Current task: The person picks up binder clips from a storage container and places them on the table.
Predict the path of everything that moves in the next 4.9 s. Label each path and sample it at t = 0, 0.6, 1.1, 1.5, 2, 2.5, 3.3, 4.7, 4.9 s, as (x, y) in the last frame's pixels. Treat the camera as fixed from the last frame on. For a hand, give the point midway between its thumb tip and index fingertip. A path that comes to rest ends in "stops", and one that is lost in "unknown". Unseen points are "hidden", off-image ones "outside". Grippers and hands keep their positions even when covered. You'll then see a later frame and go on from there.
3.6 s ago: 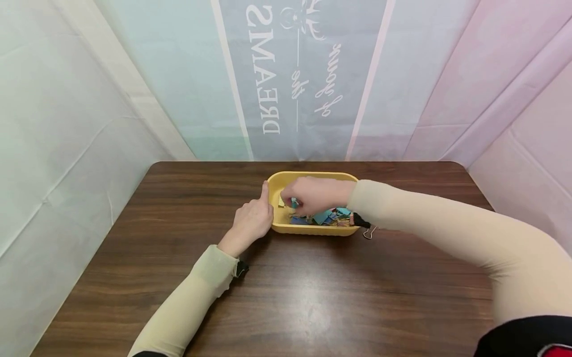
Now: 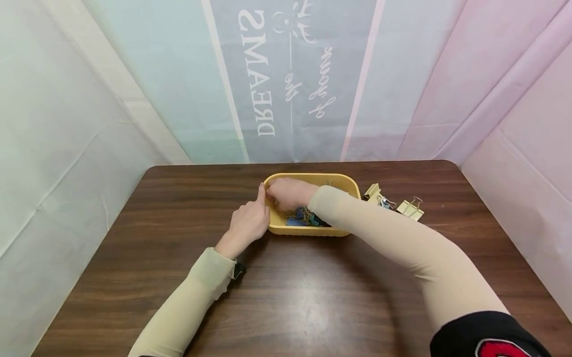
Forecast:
small yellow binder clip: hidden (276, 203) (282, 192) (339, 186) (370, 204) (373, 206) (379, 210) stops
right hand: (279, 204) (283, 205) (287, 192) (343, 187) (378, 202) (377, 205) (343, 184) (283, 209) (282, 209)

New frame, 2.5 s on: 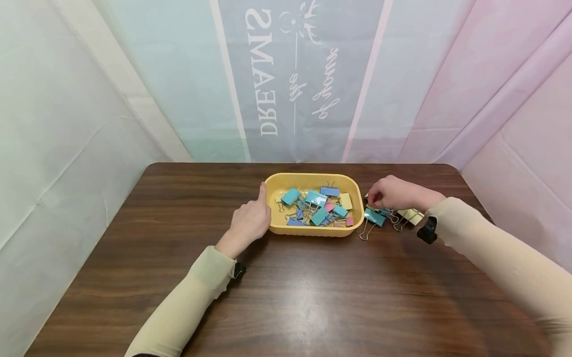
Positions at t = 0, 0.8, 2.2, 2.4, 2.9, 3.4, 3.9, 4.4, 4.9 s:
small yellow binder clip: (279, 199) (279, 199) hidden hidden (277, 208) (284, 199) (327, 194) (380, 199) (391, 207)
right hand: (378, 207) (346, 185) (284, 209) (284, 209) (286, 211) (288, 202) (332, 193) (387, 194) (398, 202)

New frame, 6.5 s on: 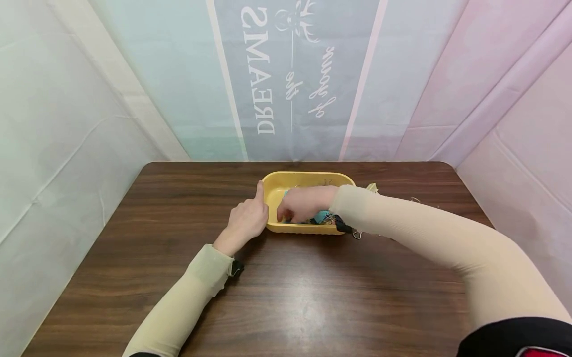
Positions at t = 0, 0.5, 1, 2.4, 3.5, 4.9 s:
large blue binder clip: (291, 220) (288, 219) (286, 218) (369, 196) (394, 218) (394, 218)
right hand: (289, 222) (293, 222) (292, 221) (363, 194) (368, 193) (290, 222)

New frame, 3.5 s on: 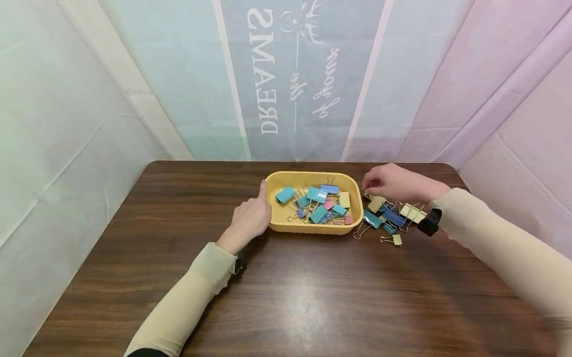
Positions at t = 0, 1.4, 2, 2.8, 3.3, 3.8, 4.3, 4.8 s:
large teal binder clip: (285, 195) (285, 195) (285, 200) (288, 188) (337, 174) (377, 185) (382, 189) (392, 197)
right hand: (371, 193) (293, 222) (287, 210) (281, 196) (331, 181) (372, 191) (379, 195) (380, 187)

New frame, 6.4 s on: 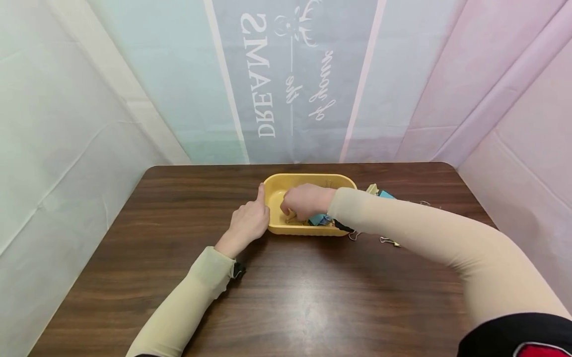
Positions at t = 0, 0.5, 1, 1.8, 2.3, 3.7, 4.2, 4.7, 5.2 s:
small blue binder clip: hidden hidden hidden (363, 197) (384, 206) hidden hidden hidden hidden
left hand: (267, 193) (267, 193) (267, 194) (267, 193) (267, 193) (267, 193) (267, 193) (268, 185) (298, 170)
right hand: (297, 217) (301, 218) (300, 218) (364, 201) (384, 210) (356, 201) stops

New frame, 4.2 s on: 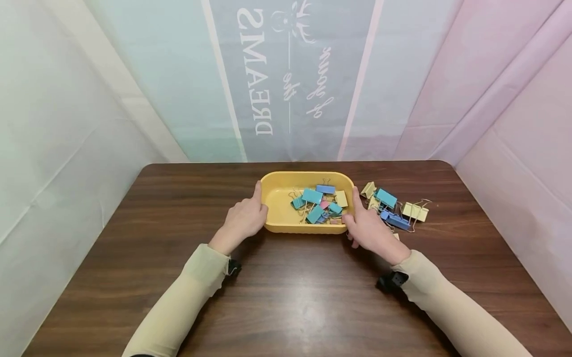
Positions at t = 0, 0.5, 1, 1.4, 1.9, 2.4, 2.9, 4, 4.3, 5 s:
large teal binder clip: (312, 196) (312, 196) (312, 196) (312, 196) (318, 196) (318, 197) (316, 192) (243, 182) (236, 192) (232, 194)
left hand: (264, 191) (265, 183) (295, 168) (313, 167) (325, 199) (323, 201) (321, 195) (247, 189) (239, 199) (244, 187)

